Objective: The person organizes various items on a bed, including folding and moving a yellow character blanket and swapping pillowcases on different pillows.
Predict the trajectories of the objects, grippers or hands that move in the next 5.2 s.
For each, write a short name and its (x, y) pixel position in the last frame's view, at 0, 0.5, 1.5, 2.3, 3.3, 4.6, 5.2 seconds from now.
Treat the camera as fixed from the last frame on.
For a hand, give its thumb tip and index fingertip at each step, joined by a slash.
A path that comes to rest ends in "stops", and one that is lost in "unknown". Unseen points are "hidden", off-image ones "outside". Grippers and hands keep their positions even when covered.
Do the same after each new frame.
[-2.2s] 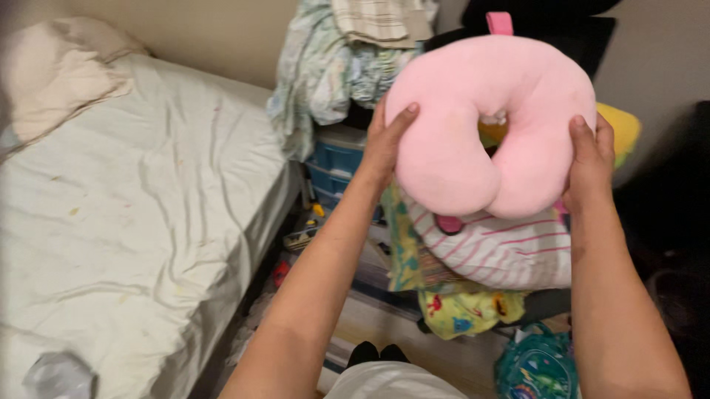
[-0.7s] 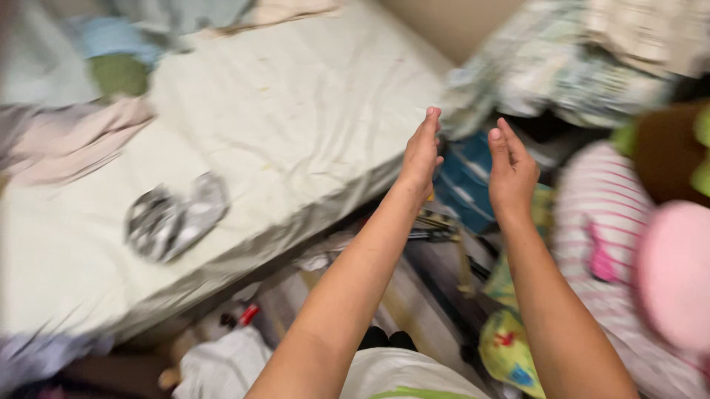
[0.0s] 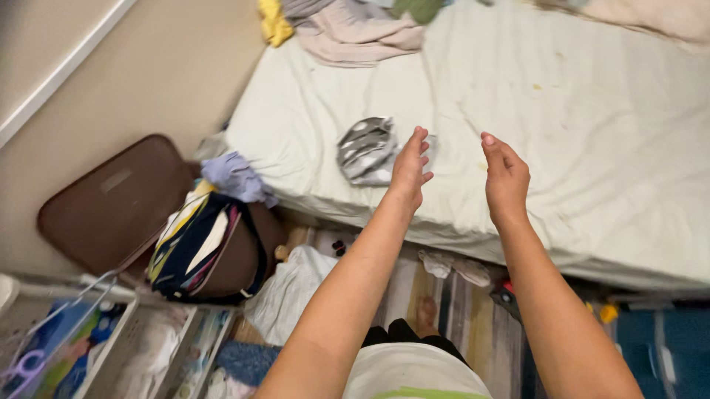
gray cloth with white spots: (373, 152) (373, 152) (290, 232) (230, 309) stops
lavender garment: (236, 177) (236, 177) (236, 177) (236, 177) (208, 169) (112, 160) (189, 189)
left hand: (419, 131)/(423, 133) (315, 132)/(321, 142) (267, 200)/(271, 200) (207, 176)/(210, 187) (221, 146)/(220, 150) (69, 148)/(74, 147) (173, 176)/(149, 183)
right hand: (488, 139)/(484, 136) (364, 144)/(367, 147) (271, 169)/(270, 185) (238, 151)/(235, 157) (232, 145)/(233, 146) (130, 116)/(114, 105) (197, 144)/(204, 146)

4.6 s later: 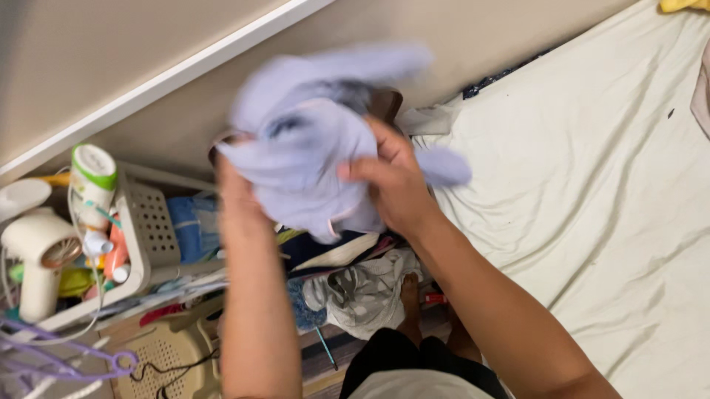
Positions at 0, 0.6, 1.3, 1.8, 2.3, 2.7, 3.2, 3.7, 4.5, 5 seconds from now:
lavender garment: (316, 150) (390, 168) (396, 189) (396, 183) (415, 183) stops
pink and gray quilted blanket: (702, 94) (702, 94) (702, 94) (702, 94) (702, 94) (702, 94) (702, 94) (702, 94) outside hidden
left hand: (268, 132)/(283, 118) (377, 169)/(350, 156) (402, 104)/(400, 103) (394, 186)/(388, 184) (518, 128)/(516, 129) outside outside outside outside unknown
right hand: (352, 181)/(343, 148) (434, 164)/(444, 158) (475, 153)/(462, 151) (478, 149)/(463, 150) (583, 150)/(545, 147) outside outside outside outside outside

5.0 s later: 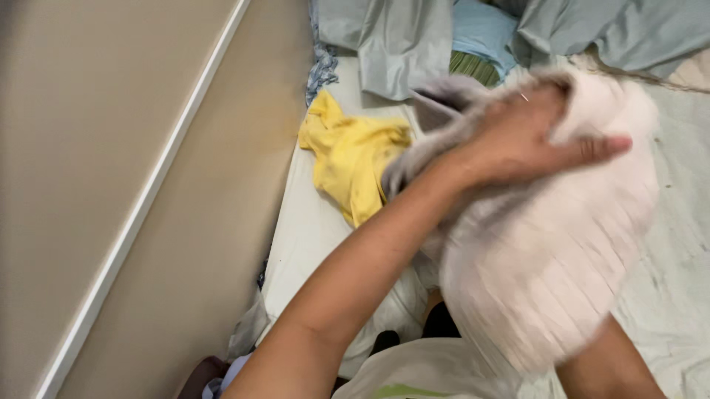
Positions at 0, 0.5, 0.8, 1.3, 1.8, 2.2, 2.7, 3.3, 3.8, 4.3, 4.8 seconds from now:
pink and gray quilted blanket: (538, 222) (601, 241) (623, 212) (627, 231) outside outside outside outside hidden hidden hidden
left hand: (606, 152)/(579, 98) (481, 258)/(480, 219) (472, 192)/(468, 189) outside (621, 266)/(628, 211) outside outside unknown
right hand: (506, 181)/(516, 155) (617, 214)/(650, 186) outside outside outside outside outside unknown

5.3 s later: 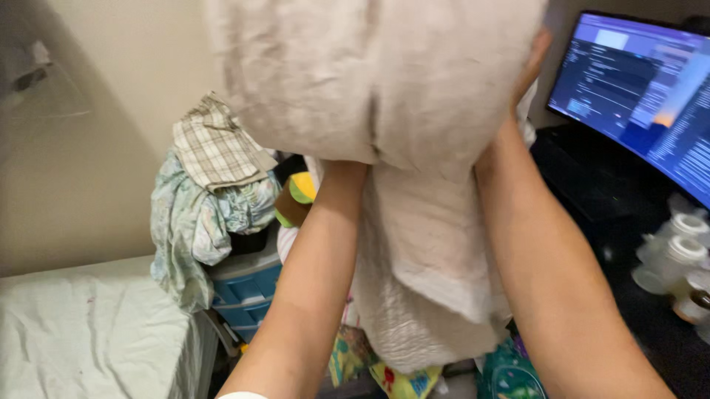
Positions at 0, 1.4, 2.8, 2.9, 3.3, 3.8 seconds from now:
pink and gray quilted blanket: (399, 133) (446, 154) hidden hidden hidden hidden
left hand: (370, 118)/(355, 94) (331, 217)/(336, 206) unknown
right hand: (444, 99)/(486, 79) (408, 164)/(419, 137) outside outside outside outside

